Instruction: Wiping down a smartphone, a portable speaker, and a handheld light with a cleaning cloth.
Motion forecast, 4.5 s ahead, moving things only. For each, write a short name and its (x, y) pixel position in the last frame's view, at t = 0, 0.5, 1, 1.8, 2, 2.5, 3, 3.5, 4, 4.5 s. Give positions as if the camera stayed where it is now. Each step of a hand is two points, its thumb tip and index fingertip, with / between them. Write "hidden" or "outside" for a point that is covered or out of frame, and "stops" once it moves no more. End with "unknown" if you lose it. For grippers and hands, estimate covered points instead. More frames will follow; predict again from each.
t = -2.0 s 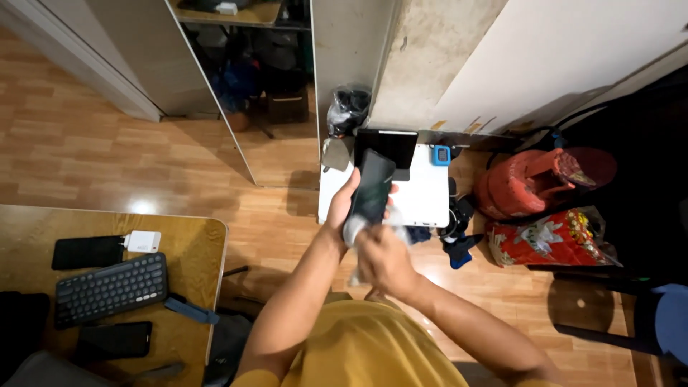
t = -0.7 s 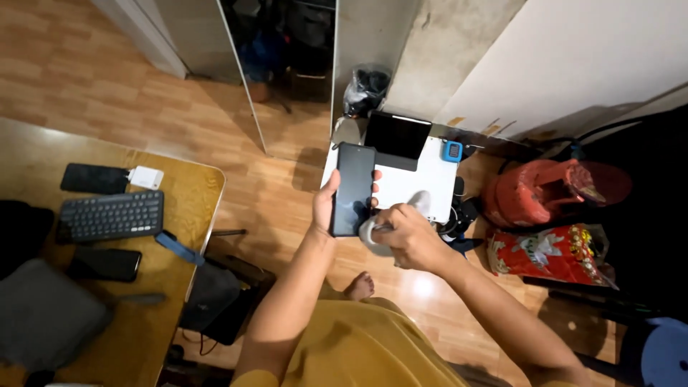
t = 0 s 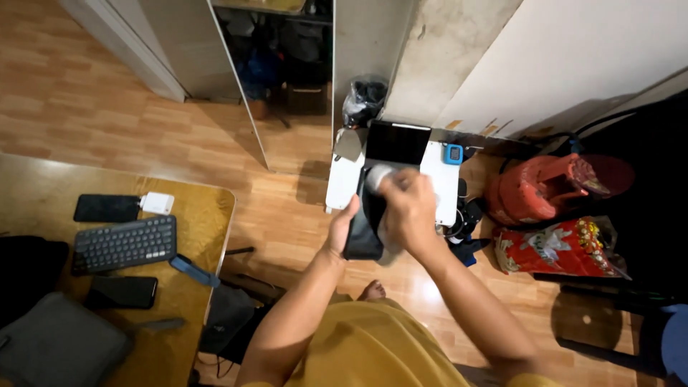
smartphone with shiny blue back: (364, 218) (350, 219) (351, 190) (347, 190) (347, 203) (336, 204) (335, 219) (309, 210) (218, 250) (159, 340)
light grey cleaning cloth: (382, 191) (375, 194) (340, 255) (386, 197) (364, 214) (364, 217) (361, 203) (324, 223) (246, 274) (235, 343)
left hand: (353, 192)/(384, 189) (342, 193)/(376, 191) (344, 169)/(341, 150) (328, 173)/(371, 181) (325, 173)/(364, 184) (314, 177)/(357, 191) (311, 187)/(340, 171) (283, 187)/(308, 171) (201, 232)/(203, 230) (165, 343)/(161, 338)
right hand: (387, 196)/(380, 184) (363, 205)/(349, 189) (344, 224)/(357, 196) (360, 229)/(349, 208) (368, 226)/(357, 216) (355, 237)/(341, 228) (366, 212)/(356, 196) (335, 230)/(323, 226) (237, 290)/(231, 257) (180, 325)/(192, 323)

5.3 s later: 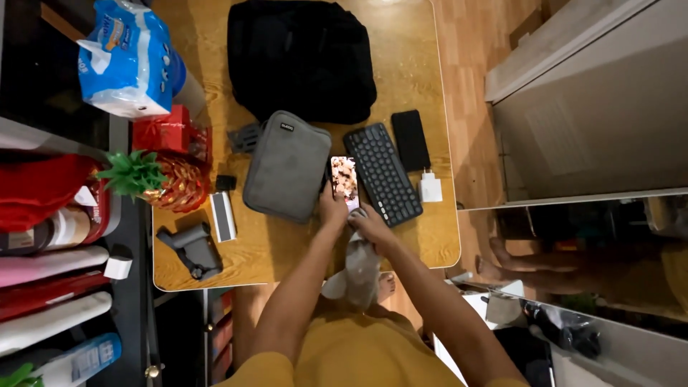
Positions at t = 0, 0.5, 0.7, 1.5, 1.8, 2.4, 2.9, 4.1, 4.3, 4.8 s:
smartphone with shiny blue back: (344, 183) (343, 181) (341, 182) (373, 161) stops
smartphone in black case: (410, 140) (410, 140) (410, 140) (415, 126) (420, 125) (449, 105) (575, 210) outside outside outside
light grey cleaning cloth: (358, 268) (360, 264) (378, 259) (474, 177) (459, 173) (504, 161) (603, 244) outside outside outside
left hand: (339, 192)/(333, 176) (340, 189)/(323, 175) (339, 191)/(321, 176) (432, 135)/(402, 104) (433, 127)/(399, 107) (453, 86)/(449, 89) (585, 159)/(617, 196) outside outside outside
right hand: (350, 216)/(351, 202) (352, 213)/(353, 200) (370, 213)/(374, 204) (461, 138)/(453, 134) (444, 128)/(432, 121) (535, 119)/(530, 120) (648, 244)/(631, 230) outside outside outside

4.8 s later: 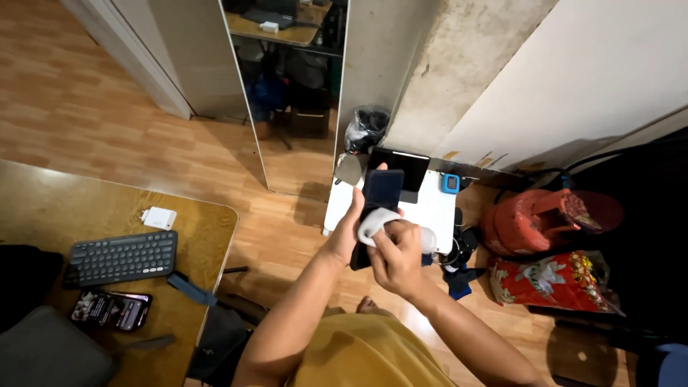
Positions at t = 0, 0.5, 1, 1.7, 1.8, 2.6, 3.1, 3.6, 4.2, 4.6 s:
smartphone in black case: (377, 212) (367, 233) (358, 233) (349, 230) (350, 230) (355, 225) (347, 215) (342, 210) (345, 213) (348, 215)
light grey cleaning cloth: (383, 226) (382, 201) (374, 204) (358, 204) (359, 193) (369, 196) (372, 241) (366, 244) (357, 253) (357, 254)
left hand: (350, 187)/(382, 167) (355, 197)/(381, 182) (348, 201)/(372, 182) (329, 197)/(362, 185) (333, 198)/(366, 194) (336, 188)/(375, 195) (331, 184)/(366, 188) (320, 184)/(360, 188) (318, 188)/(358, 186) (326, 192)/(366, 194)
right hand: (374, 244)/(370, 228) (384, 216)/(374, 197) (382, 217)/(371, 199) (358, 219)/(348, 206) (360, 209)/(353, 191) (374, 210)/(359, 196) (361, 248)/(346, 237) (356, 267)/(349, 258) (348, 262)/(338, 252) (348, 254)/(342, 245)

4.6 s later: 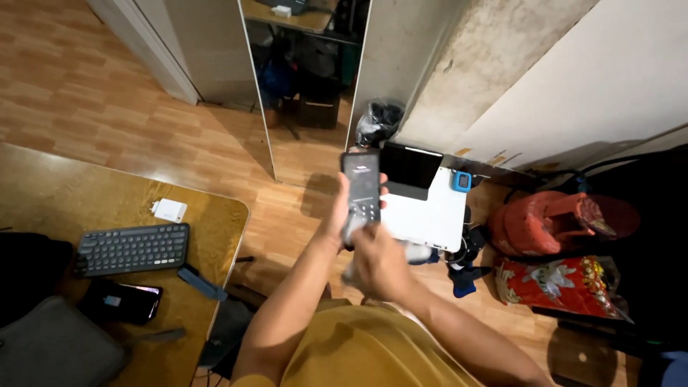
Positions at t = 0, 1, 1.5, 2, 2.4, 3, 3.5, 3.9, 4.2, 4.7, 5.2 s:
smartphone in black case: (362, 199) (385, 203) (376, 204) (381, 220) (375, 223) (371, 214) (378, 208) (382, 209) (385, 205) (384, 198) (379, 204)
light grey cleaning cloth: (371, 239) (382, 240) (369, 267) (379, 231) (382, 225) (402, 233) (408, 229) (394, 239) (386, 227) (386, 240) (381, 253)
left hand: (341, 175)/(382, 179) (370, 184)/(392, 166) (362, 195)/(377, 164) (370, 197)/(385, 171) (366, 201)/(382, 179) (349, 186)/(385, 182) (354, 177)/(393, 177) (365, 183)/(404, 188) (365, 181)/(407, 185) (373, 183)/(387, 156) (359, 183)/(386, 166)
right hand: (362, 239)/(355, 230) (395, 217)/(392, 201) (384, 235)/(385, 217) (392, 208)/(385, 190) (397, 208)/(390, 191) (417, 197)/(415, 186) (424, 208)/(423, 192) (394, 204)/(388, 183) (389, 204)/(382, 180) (396, 205)/(400, 184) (395, 227)/(396, 205)

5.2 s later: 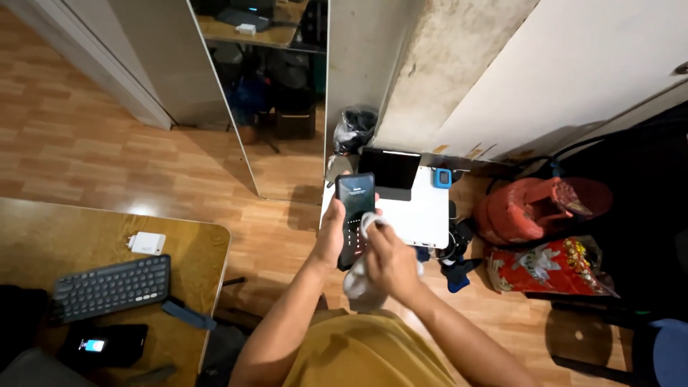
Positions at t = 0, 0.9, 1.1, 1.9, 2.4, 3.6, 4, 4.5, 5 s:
smartphone in black case: (356, 217) (353, 229) (354, 229) (355, 224) (357, 226) (346, 207) (345, 202) (339, 197) (340, 196)
light grey cleaning cloth: (363, 266) (372, 256) (373, 243) (363, 241) (375, 244) (357, 253) (355, 253) (358, 253) (364, 240)
left hand: (334, 199)/(358, 180) (338, 204)/(355, 182) (342, 206)/(357, 185) (346, 206)/(366, 188) (343, 205)/(360, 182) (327, 190)/(356, 182) (322, 180)/(362, 179) (309, 181)/(346, 166) (314, 180)/(354, 169)
right hand: (374, 238)/(372, 217) (372, 211)/(363, 192) (376, 211)/(367, 195) (374, 200)/(368, 185) (385, 200)/(379, 185) (359, 236)/(356, 216) (349, 239)/(338, 223) (362, 256)/(351, 244) (365, 256)/(360, 244)

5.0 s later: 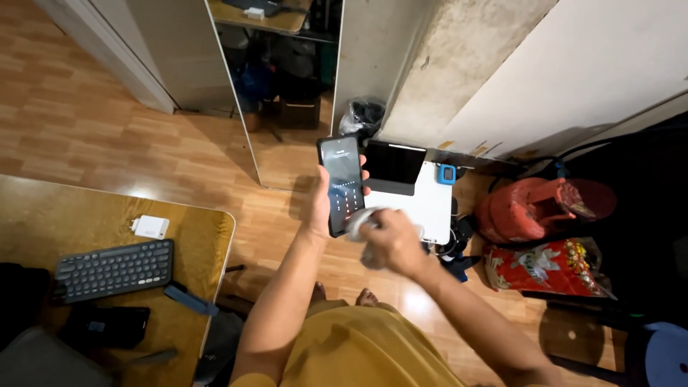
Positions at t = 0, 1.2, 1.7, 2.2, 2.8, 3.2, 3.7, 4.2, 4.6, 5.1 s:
smartphone in black case: (343, 185) (342, 187) (350, 185) (361, 196) (363, 200) (362, 204) (355, 203) (349, 201) (349, 221) (353, 215)
light grey cleaning cloth: (367, 230) (358, 229) (365, 232) (355, 246) (361, 232) (365, 229) (372, 240) (366, 240) (366, 198) (384, 228)
left hand: (317, 168)/(358, 158) (316, 170)/(359, 165) (314, 167)/(366, 157) (331, 180)/(379, 173) (337, 194)/(380, 178) (343, 198)/(368, 176) (340, 197)/(368, 186) (333, 196)/(355, 182) (329, 194)/(355, 181) (332, 197)/(363, 186)
right hand: (367, 246)/(363, 234) (366, 251)/(351, 246) (363, 250)/(353, 236) (359, 244)/(350, 229) (356, 191)/(352, 170) (364, 194)/(356, 179) (379, 196)/(377, 175) (373, 195)/(371, 172) (365, 204)/(348, 185) (385, 196)/(370, 177)

